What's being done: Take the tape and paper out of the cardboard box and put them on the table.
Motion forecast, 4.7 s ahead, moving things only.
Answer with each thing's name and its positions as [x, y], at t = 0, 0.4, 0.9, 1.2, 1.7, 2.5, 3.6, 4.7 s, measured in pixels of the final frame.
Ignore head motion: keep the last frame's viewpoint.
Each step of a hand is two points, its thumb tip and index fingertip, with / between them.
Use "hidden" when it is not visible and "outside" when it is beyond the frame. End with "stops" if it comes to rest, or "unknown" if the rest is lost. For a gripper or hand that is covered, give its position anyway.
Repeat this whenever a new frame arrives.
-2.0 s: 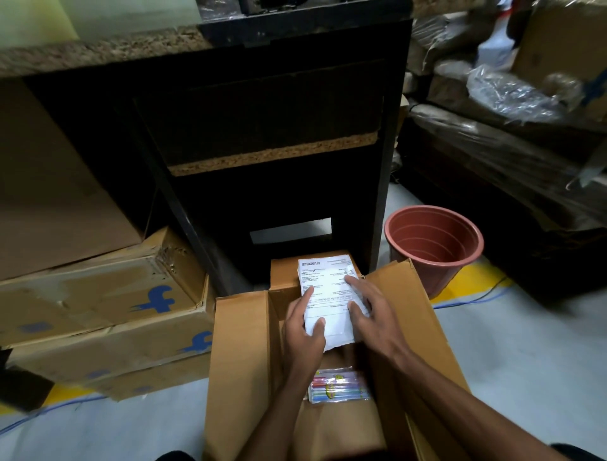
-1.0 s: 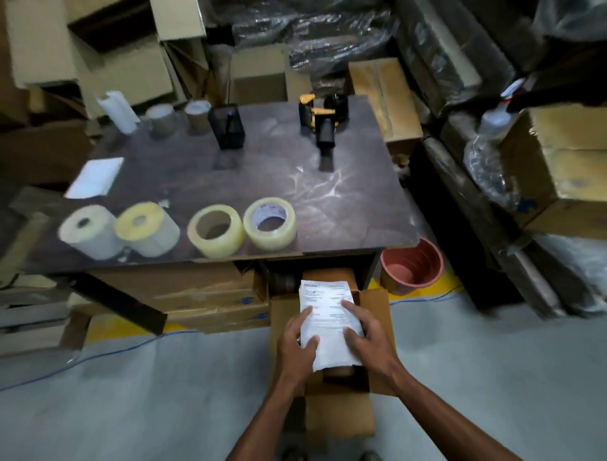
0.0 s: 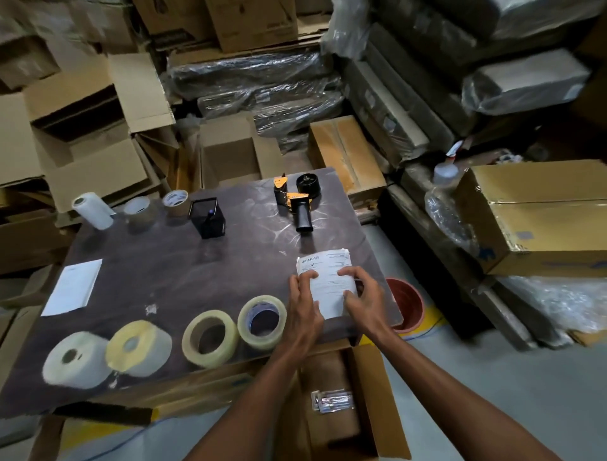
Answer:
stack of printed paper slips: [327, 282] [329, 279] [328, 283] [327, 282] [322, 297] [320, 302] stops
left hand: [314, 307]/[316, 277] [315, 306]/[322, 284] [317, 315]/[326, 294] [317, 318]/[325, 296] [313, 327]/[308, 296] [312, 334]/[304, 311] [327, 396]/[325, 369] outside/[328, 450]
right hand: [350, 295]/[342, 275] [344, 296]/[343, 283] [345, 303]/[345, 295] [343, 303]/[345, 295] [345, 315]/[345, 295] [337, 320]/[341, 301] [365, 351]/[360, 339] [365, 442]/[359, 427]

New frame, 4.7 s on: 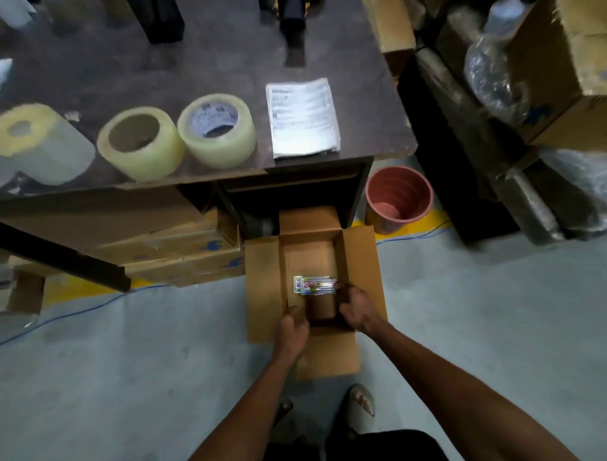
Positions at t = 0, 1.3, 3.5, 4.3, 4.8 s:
pack of colored pens with red and blue caps: [318, 285] [311, 289] [318, 257] [320, 256] [321, 262]
left hand: [304, 323]/[300, 310] [302, 296]/[297, 286] [321, 275]/[309, 282] [313, 295]/[312, 281] [309, 295]/[306, 281]
right hand: [342, 305]/[338, 293] [321, 294]/[317, 291] [321, 260]/[318, 253] [322, 259]/[319, 251] [324, 265]/[320, 257]

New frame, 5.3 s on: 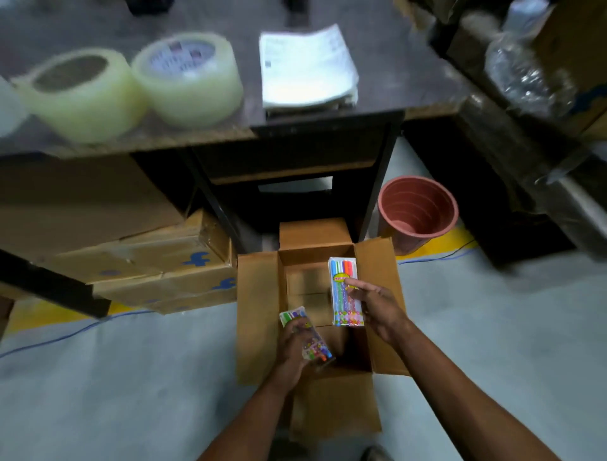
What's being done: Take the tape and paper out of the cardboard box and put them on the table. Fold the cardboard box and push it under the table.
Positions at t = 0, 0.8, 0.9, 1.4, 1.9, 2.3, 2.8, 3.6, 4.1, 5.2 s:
pack of colored pens with red and blue caps: [346, 292] [356, 247] [357, 213] outside outside [185, 11] [195, 34] [195, 28] stops
pack of colored pens with green and purple caps: [306, 337] [214, 320] [192, 300] [81, 36] outside [127, 37] [126, 51] [124, 42] stops
left hand: [310, 339]/[309, 325] [215, 367]/[214, 289] [199, 346]/[190, 264] [56, 17]/outside outside [115, 36]/[122, 18] [119, 50]/[126, 38] outside outside [256, 401]/[268, 391]
right hand: [351, 295]/[343, 283] [369, 252]/[347, 224] [373, 224]/[346, 192] outside outside [198, 12]/[180, 4] [197, 33]/[191, 34] outside outside [372, 365]/[360, 364]

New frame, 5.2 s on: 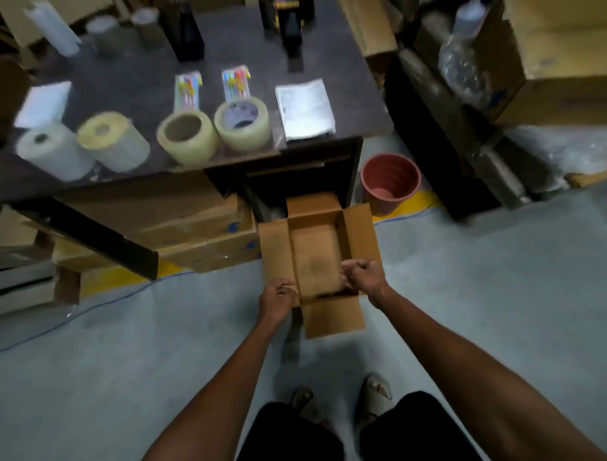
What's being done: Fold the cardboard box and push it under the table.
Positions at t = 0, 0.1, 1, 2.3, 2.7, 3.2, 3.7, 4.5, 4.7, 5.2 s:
left hand: [292, 293]/[298, 288] [300, 299]/[304, 295] [312, 309]/[307, 303] [317, 300]/[311, 283] [320, 293]/[313, 283] [304, 234]/[294, 222] [303, 220]/[289, 207] [299, 236]/[288, 220] [297, 245]/[289, 226] [281, 263]/[261, 254]
right hand: [351, 273]/[345, 273] [353, 282]/[346, 281] [354, 289]/[352, 293] [337, 295]/[340, 277] [335, 291]/[338, 285] [329, 238]/[334, 221] [327, 227]/[328, 206] [330, 236]/[329, 213] [327, 247]/[326, 231] [323, 253]/[324, 237]

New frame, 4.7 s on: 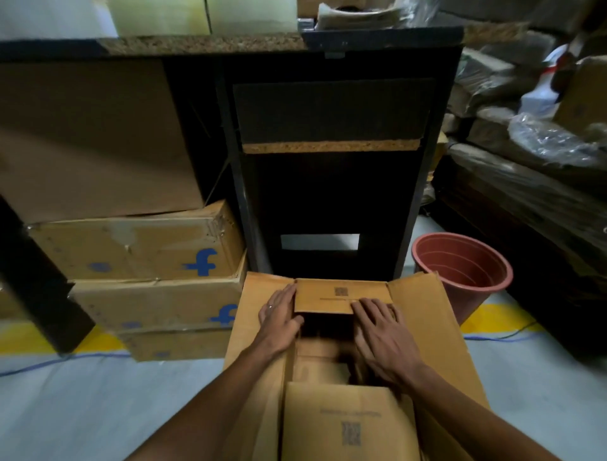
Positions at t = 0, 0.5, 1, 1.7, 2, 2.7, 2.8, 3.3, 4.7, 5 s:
brown cardboard box with flaps: [346, 366] [345, 373] [351, 372] [361, 375] [354, 376] [341, 364] [336, 352] [328, 317] [319, 290] [320, 288]
left hand: [301, 318]/[295, 284] [263, 345]/[232, 317] [302, 332]/[287, 302] [344, 378]/[336, 349] [340, 377]/[337, 347] outside/[325, 387] [341, 439]/[325, 375] [326, 353]/[321, 316] [308, 325]/[313, 275] [307, 321]/[311, 274]
right hand: [357, 330]/[358, 304] [349, 337]/[353, 318] [363, 338]/[368, 318] [426, 374]/[445, 340] [404, 368]/[423, 332] outside/[366, 392] [358, 442]/[364, 378] [355, 369]/[354, 331] [336, 313]/[335, 274] [340, 321]/[337, 278]

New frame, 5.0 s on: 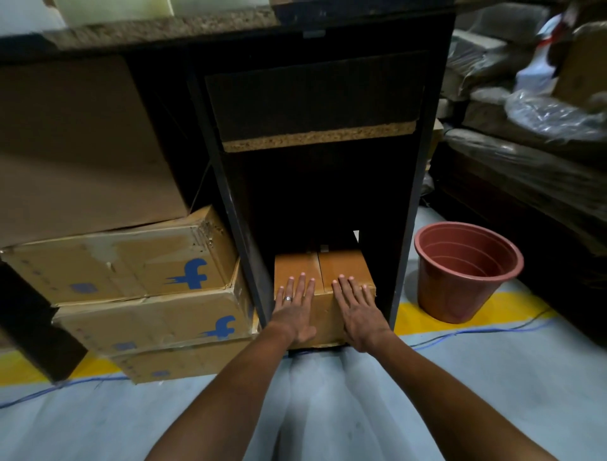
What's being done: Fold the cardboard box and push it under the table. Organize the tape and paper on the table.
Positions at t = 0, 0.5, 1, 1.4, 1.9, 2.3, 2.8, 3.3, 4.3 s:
left hand: [311, 327]/[311, 277] [309, 324]/[309, 278] [317, 326]/[322, 295] unknown
right hand: [346, 324]/[338, 279] [345, 314]/[345, 274] [361, 252]/[360, 260] unknown

